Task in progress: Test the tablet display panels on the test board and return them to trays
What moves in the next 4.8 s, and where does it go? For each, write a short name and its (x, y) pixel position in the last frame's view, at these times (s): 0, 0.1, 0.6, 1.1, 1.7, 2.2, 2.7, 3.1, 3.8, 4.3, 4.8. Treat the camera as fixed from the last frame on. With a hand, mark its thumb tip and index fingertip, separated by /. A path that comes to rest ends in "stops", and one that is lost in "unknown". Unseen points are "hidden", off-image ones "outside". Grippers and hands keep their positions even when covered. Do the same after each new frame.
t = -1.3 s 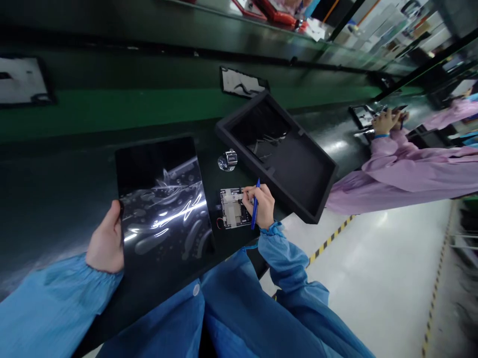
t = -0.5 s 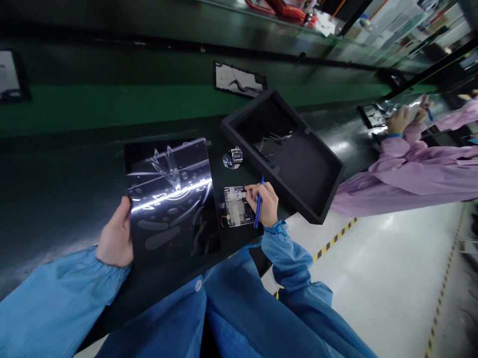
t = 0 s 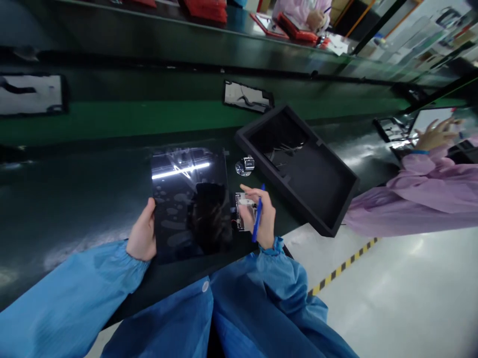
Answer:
tablet display panel: (191, 204) (192, 204) (195, 203) (200, 208) (202, 208) (201, 219) (201, 215) (202, 220) (201, 219) (205, 215) (204, 213)
blue pen: (258, 214) (240, 219) (236, 221) (259, 190) (262, 220) (228, 187) (240, 177) (236, 173) (233, 157) (228, 159) (232, 158)
left hand: (157, 199)/(176, 197) (156, 202)/(175, 197) (157, 204)/(174, 197) (161, 207)/(185, 205) (160, 205)/(183, 204) (171, 206)/(194, 211) (163, 203)/(189, 207) (169, 204)/(189, 208) (165, 204)/(190, 206) (166, 202)/(186, 202) (167, 199)/(188, 201)
right hand: (240, 204)/(248, 193) (218, 218)/(234, 184) (208, 218)/(238, 179) (243, 172)/(244, 160) (240, 206)/(244, 208) (193, 175)/(206, 188) (214, 193)/(217, 154) (208, 183)/(207, 141) (207, 151)/(212, 152) (207, 154)/(212, 158) (213, 154)/(212, 153)

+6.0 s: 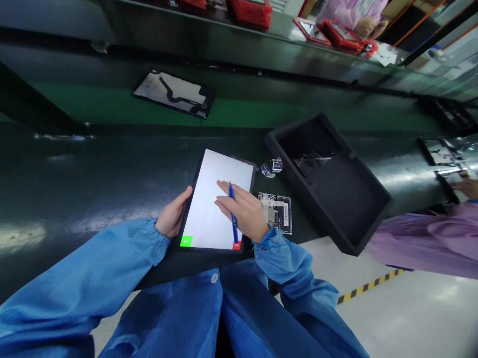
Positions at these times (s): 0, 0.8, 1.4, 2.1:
blue pen: (233, 212) (290, 213) stops
left hand: (193, 189)/(210, 193) (182, 193)/(196, 193) stops
right hand: (219, 203)/(219, 203) (283, 203)/(278, 204) stops

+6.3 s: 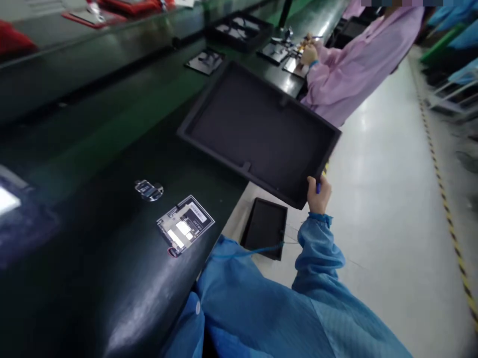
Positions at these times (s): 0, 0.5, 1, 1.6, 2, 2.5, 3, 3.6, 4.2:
tablet display panel: hidden hidden (106, 263) (102, 260) (105, 257) (112, 258) (86, 275) (111, 259) (109, 260)
blue pen: hidden hidden (253, 199) (135, 270) (138, 271) (106, 232) (85, 241) (176, 216) (177, 217)

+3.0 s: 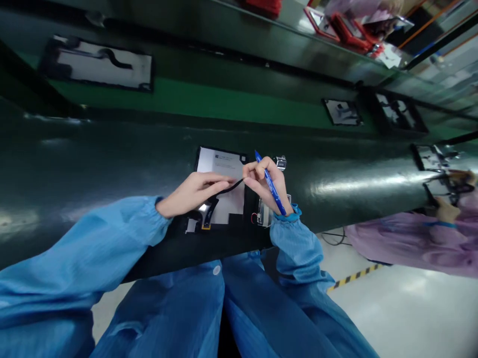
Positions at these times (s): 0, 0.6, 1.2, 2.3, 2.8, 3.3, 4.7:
tablet display panel: (220, 189) (217, 188) (216, 187) (216, 187) (222, 193) (243, 187) (213, 192)
blue pen: (270, 183) (283, 210) (281, 211) (274, 209) (260, 216) (295, 209) (288, 217)
left hand: (229, 185)/(234, 184) (253, 205)/(252, 205) (253, 204)/(254, 203) (252, 204)/(253, 205) (188, 197)/(179, 186) (229, 173)/(245, 180) (189, 178)/(205, 176)
right hand: (245, 177)/(262, 179) (270, 197)/(273, 200) (268, 197)/(271, 200) (259, 203)/(264, 201) (244, 237)/(253, 185) (279, 220)/(280, 172) (283, 202)/(281, 210)

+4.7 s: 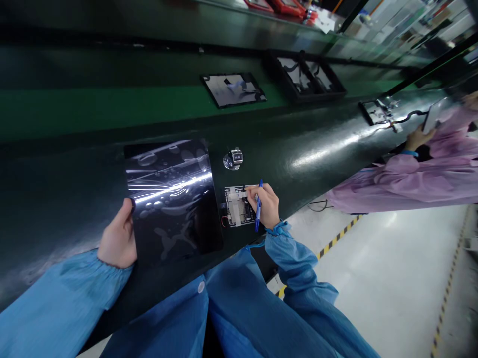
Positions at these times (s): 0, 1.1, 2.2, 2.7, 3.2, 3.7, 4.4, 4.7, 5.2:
tablet display panel: (175, 204) (179, 195) (189, 200) (187, 205) (194, 211) (194, 212) (182, 203) stops
blue pen: (258, 206) (218, 219) (247, 229) (219, 201) (228, 166) (211, 150) (236, 145) (194, 206) (249, 216)
left hand: (134, 200)/(158, 190) (129, 200)/(157, 193) (135, 206)/(162, 201) (143, 205)/(166, 200) (147, 207)/(170, 202) (141, 211)/(170, 201) (136, 204)/(161, 198) (131, 202)/(157, 194) (131, 206)/(154, 196)
right hand: (250, 193)/(250, 201) (192, 216)/(220, 172) (219, 214)/(226, 215) (173, 192)/(190, 201) (198, 184)/(203, 136) (189, 141)/(185, 136) (222, 125)/(218, 129) (174, 231)/(163, 188) (227, 201)/(221, 196)

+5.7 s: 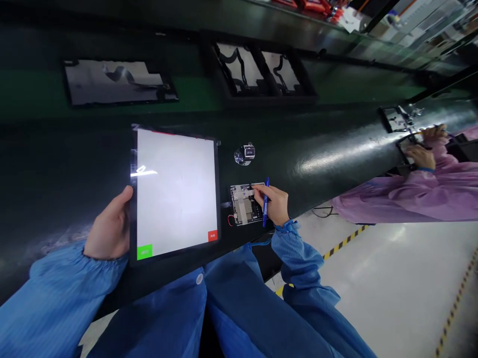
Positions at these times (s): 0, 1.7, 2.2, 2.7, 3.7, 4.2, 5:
tablet display panel: (176, 194) (167, 184) (159, 177) (151, 155) (280, 70) (335, 75) (335, 75)
blue pen: (266, 203) (311, 94) (329, 82) (353, 209) (333, 249) (320, 234) (319, 234)
black foam tray with two panels: (258, 72) (238, 69) (244, 68) (319, 146) (330, 168) (327, 165) (323, 163)
left hand: (132, 188)/(153, 185) (131, 181)/(142, 181) (120, 179)/(122, 178) (127, 158)/(120, 152) (276, 71)/(279, 43) (238, 231)/(237, 188) unknown
right hand: (256, 190)/(251, 188) (302, 93)/(311, 90) (323, 77)/(330, 85) (348, 198)/(354, 199) (342, 231)/(336, 235) (325, 222)/(328, 223) (323, 223)/(326, 222)

